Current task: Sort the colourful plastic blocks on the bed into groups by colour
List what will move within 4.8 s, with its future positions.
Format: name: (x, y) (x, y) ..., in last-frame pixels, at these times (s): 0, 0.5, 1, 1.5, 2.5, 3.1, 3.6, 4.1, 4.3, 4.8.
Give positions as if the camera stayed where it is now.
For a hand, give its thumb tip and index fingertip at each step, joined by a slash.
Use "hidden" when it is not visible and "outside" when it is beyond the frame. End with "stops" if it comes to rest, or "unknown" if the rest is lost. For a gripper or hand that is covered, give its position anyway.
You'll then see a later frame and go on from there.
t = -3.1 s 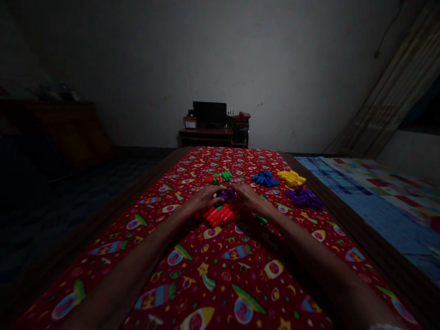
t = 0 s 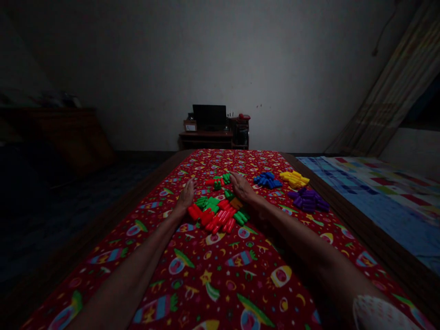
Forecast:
green plastic block: hidden hidden (239, 204) (253, 202) (277, 200) (277, 200) (277, 200) hidden hidden hidden
green plastic block: hidden hidden hidden (261, 223) (258, 219) (274, 204) (277, 206) hidden hidden hidden
green plastic block: hidden hidden (230, 207) (230, 207) (230, 207) (230, 207) (242, 213) (265, 200) (267, 201) (272, 200)
red plastic block: (210, 182) (207, 187) (210, 207) hidden hidden hidden hidden hidden hidden hidden
left hand: (189, 180)/(195, 176) (188, 181)/(195, 177) (213, 197)/(217, 203) (229, 205)/(231, 199) (230, 210)/(231, 213) stops
right hand: (228, 177)/(225, 176) (206, 179)/(212, 187) (234, 208)/(229, 205) (253, 203)/(248, 197) (265, 226)/(251, 223) (279, 202)/(270, 203) (242, 220)/(236, 211) (265, 202)/(263, 201) (260, 204)/(260, 206) (258, 215)/(252, 213)

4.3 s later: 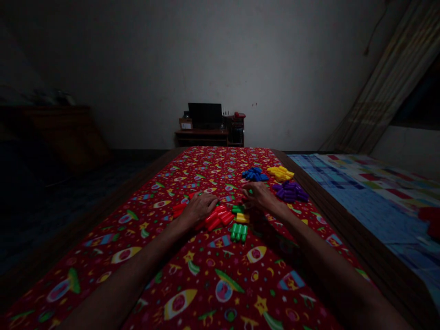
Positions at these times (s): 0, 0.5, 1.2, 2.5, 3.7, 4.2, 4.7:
green plastic block: (238, 209) (236, 203) (233, 205) (256, 186) hidden hidden hidden
green plastic block: hidden hidden hidden hidden (197, 206) (198, 205) (218, 201)
green plastic block: hidden hidden hidden hidden (194, 212) (196, 211) (216, 205)
left hand: (216, 201)/(218, 205) (216, 201)/(218, 204) (217, 201)/(221, 198) (210, 195)/(211, 201) (203, 202)/(202, 199) (201, 205)/(201, 199) (215, 194)/(217, 180)
right hand: (244, 195)/(244, 197) (241, 205)/(237, 204) (232, 210)/(227, 204) (258, 185)/(253, 185) (259, 197)/(258, 200) (245, 192)/(244, 196) (222, 208)/(212, 194)

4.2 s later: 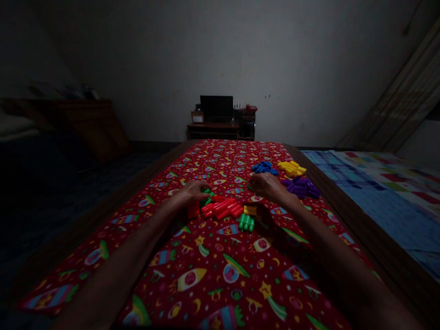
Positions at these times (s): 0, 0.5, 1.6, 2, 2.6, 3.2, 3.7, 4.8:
green plastic block: (247, 223) (247, 223) (247, 223) (247, 223) (247, 223) (247, 223) (241, 197) hidden
green plastic block: (208, 194) (226, 192) (228, 184) (243, 173) (253, 180) (255, 180) hidden hidden
green plastic block: (206, 201) (224, 195) (224, 192) (222, 186) (222, 185) hidden hidden hidden
left hand: (210, 194)/(211, 190) (224, 185)/(226, 171) (226, 189)/(226, 173) (225, 189)/(225, 185) (224, 185)/(223, 184) (245, 220)/(252, 208) (240, 201)/(241, 199) (201, 181)/(205, 182)
right hand: (253, 185)/(252, 188) (231, 199)/(222, 185) (232, 191)/(228, 186) (248, 178)/(242, 177) (258, 180)/(251, 178) (264, 176)/(266, 184) (247, 182)/(248, 187) (251, 203)/(246, 201)

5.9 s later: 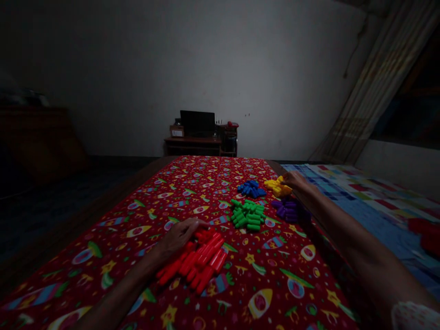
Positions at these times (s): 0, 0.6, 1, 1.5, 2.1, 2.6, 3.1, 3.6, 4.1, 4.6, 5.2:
red plastic block: (216, 257) (217, 257) (208, 255) (211, 249) (240, 252) (252, 243) (264, 244) (276, 246) (289, 244) hidden hidden
red plastic block: (206, 243) (208, 244) (198, 246) (202, 251) (219, 243) (222, 240) (223, 235) (222, 245) (231, 246) (284, 242) (288, 247)
red plastic block: hidden hidden hidden hidden (222, 276) (222, 276) (222, 276) (222, 276) (222, 276) (225, 271) (228, 249)
left hand: (200, 223)/(208, 229) (201, 223)/(207, 228) (200, 222)/(207, 216) (204, 230)/(211, 228) (205, 229)/(210, 229) (226, 244)/(224, 240) (227, 234)/(226, 231) (222, 245)/(222, 233) (226, 253)/(232, 233) (231, 272)/(236, 255) (237, 251)/(235, 233)

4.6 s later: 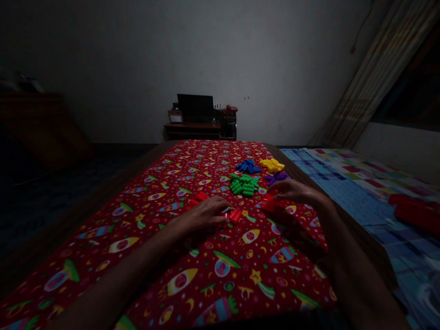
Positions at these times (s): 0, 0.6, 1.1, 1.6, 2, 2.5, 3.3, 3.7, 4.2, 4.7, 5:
red plastic block: (224, 216) (225, 201) (253, 197) (274, 199) (275, 199) hidden hidden hidden hidden hidden hidden
red plastic block: (200, 197) (200, 197) (200, 197) (206, 198) (238, 205) (274, 207) (288, 214) (279, 211) hidden hidden hidden
red plastic block: hidden hidden hidden (210, 213) (212, 213) (214, 213) (222, 205) (223, 204) (237, 206) (272, 206) (270, 210)
left hand: (229, 219)/(233, 210) (233, 205)/(231, 195) (230, 201)/(229, 196) (211, 201)/(210, 197) (234, 203)/(235, 193) (214, 217)/(217, 209) (224, 209)/(223, 206) (224, 208)/(223, 205) (238, 210)/(237, 201) (237, 226)/(240, 215) (238, 216)/(239, 217)
right hand: (273, 199)/(267, 195) (268, 187)/(264, 187) (253, 202)/(247, 201) (271, 192)/(267, 195) (236, 210)/(228, 203) (267, 199)/(274, 203) (295, 218)/(294, 218) (286, 212)/(286, 218) (246, 215)/(237, 206) (271, 198)/(270, 202) (263, 194)/(259, 195)

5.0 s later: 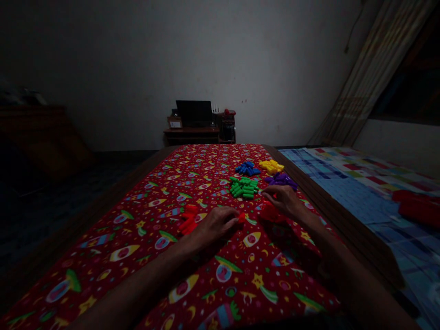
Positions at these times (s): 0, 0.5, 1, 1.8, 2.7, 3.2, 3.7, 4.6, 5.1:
red plastic block: (241, 219) (258, 196) (262, 198) hidden hidden hidden hidden hidden hidden
red plastic block: (190, 211) (190, 211) (197, 215) (207, 215) (207, 214) (206, 215) (212, 211) (266, 197) (269, 202)
red plastic block: (187, 225) (187, 225) (187, 225) (187, 225) (187, 225) (187, 225) (187, 225) (187, 225) (203, 226)
left hand: (238, 220)/(240, 220) (229, 209)/(230, 209) (204, 208)/(202, 209) (212, 206)/(212, 207) (211, 207)/(213, 208) (211, 207)/(213, 208) (217, 202)/(218, 203) (205, 209)/(208, 204) (202, 230)/(210, 222)
right hand: (263, 196)/(259, 198) (257, 201)/(254, 202) (267, 193)/(269, 198) (264, 194)/(259, 189) (297, 232)/(286, 226) (286, 207)/(282, 207) (276, 206)/(272, 207) (266, 189)/(271, 200) (269, 190)/(264, 191)

